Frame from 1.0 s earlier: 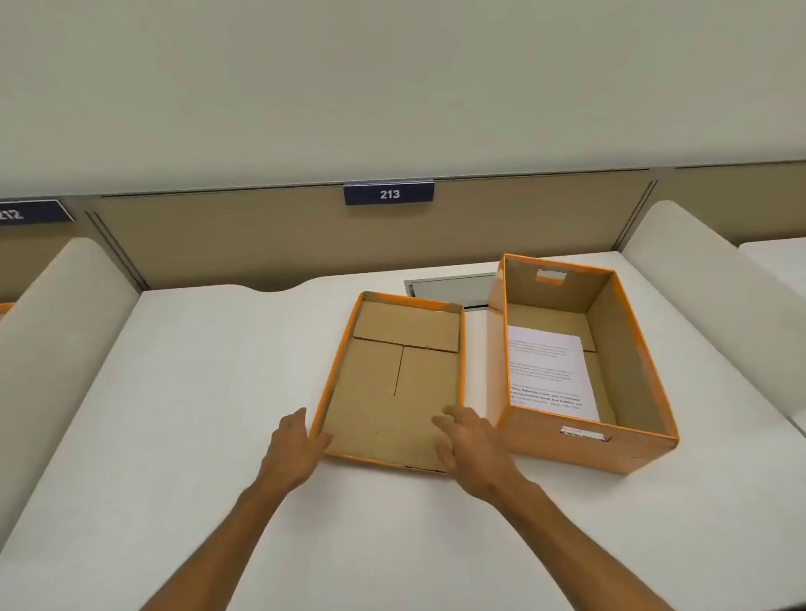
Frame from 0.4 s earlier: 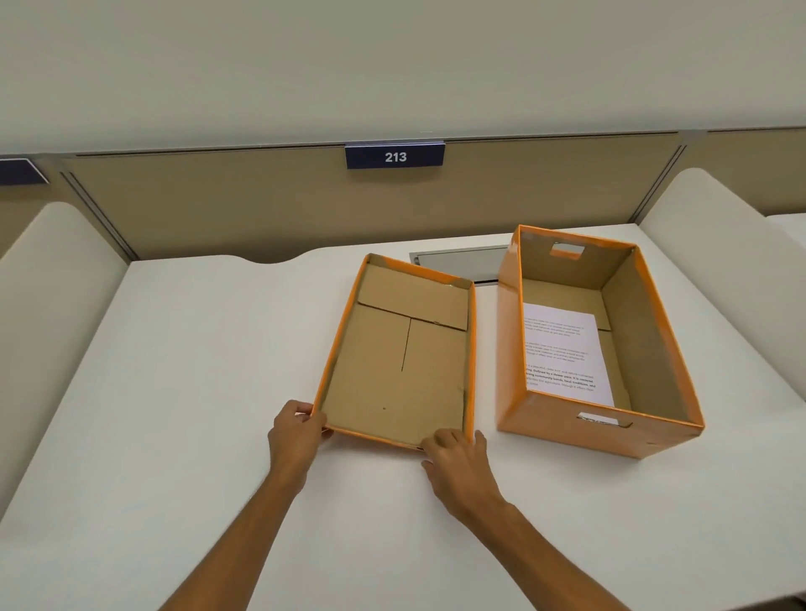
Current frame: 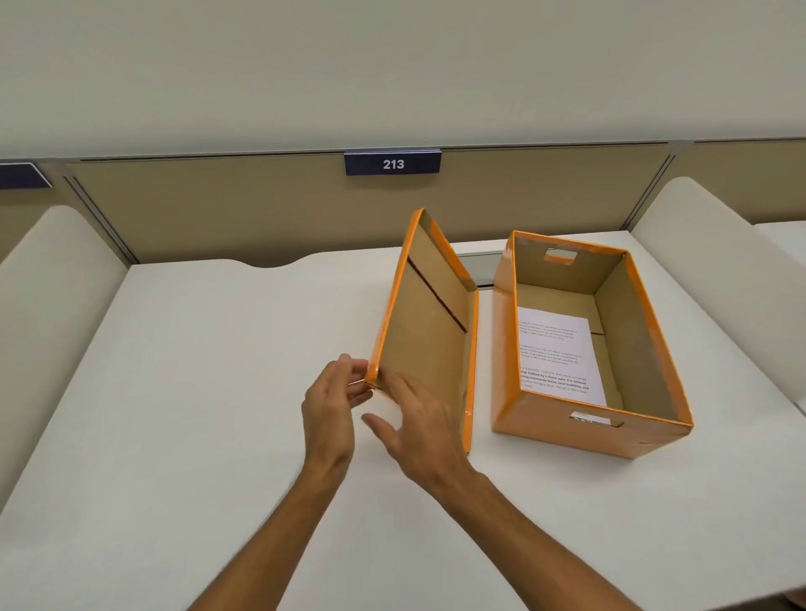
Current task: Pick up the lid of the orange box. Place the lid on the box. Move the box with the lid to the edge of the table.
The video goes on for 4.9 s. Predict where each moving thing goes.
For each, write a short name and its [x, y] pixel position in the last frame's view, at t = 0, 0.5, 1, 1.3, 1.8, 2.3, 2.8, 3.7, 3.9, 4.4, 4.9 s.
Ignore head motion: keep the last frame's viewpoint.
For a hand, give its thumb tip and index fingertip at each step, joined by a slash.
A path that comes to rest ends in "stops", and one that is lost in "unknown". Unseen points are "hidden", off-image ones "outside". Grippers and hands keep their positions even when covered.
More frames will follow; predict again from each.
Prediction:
orange box lid: [428, 330] [490, 314] [538, 284] [573, 269] [623, 309] [602, 322] [595, 322] [574, 328] [574, 329] [565, 336] [566, 337]
left hand: [342, 359]/[368, 366] [411, 376]/[417, 377] [455, 358]/[458, 360] [486, 340]/[469, 330] [538, 353]/[520, 340] [528, 364]/[509, 353] [526, 371]/[501, 345] [519, 280]/[505, 296] [517, 279]/[508, 289] [519, 231]/[503, 249] [526, 234]/[505, 255]
right hand: [364, 411]/[378, 369] [468, 356]/[475, 376] [599, 321]/[606, 314] [687, 321]/[667, 319] [704, 350]/[704, 349] [673, 367]/[668, 365] [669, 368]/[671, 361] [648, 299]/[644, 298] [647, 298]/[644, 294] [631, 249]/[635, 261] [641, 253]/[622, 272]

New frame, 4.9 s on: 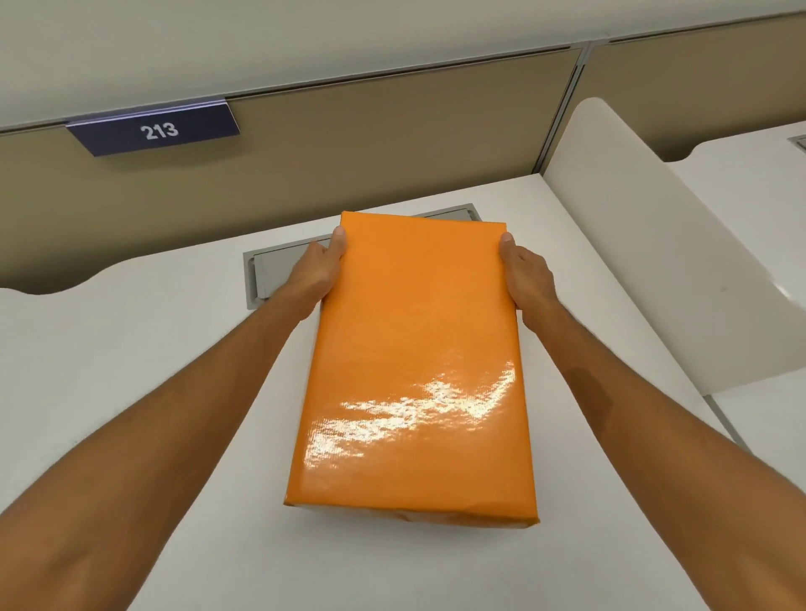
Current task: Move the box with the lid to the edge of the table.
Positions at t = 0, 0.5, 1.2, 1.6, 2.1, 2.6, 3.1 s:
orange box lid: [417, 359] [418, 355] [419, 361] [352, 370] [197, 418] outside outside
orange cardboard box: [416, 409] [416, 409] [416, 414] [370, 422] [259, 461] [52, 478] outside
left hand: [341, 226]/[338, 248] [327, 422]/[325, 381] [330, 382]/[337, 372] [251, 424]/[269, 405] [56, 510]/[120, 484] outside outside
right hand: [506, 234]/[493, 257] [504, 396]/[514, 357] [509, 382]/[496, 369] [452, 372]/[439, 358] [307, 392]/[308, 373] [19, 419]/[63, 400] outside

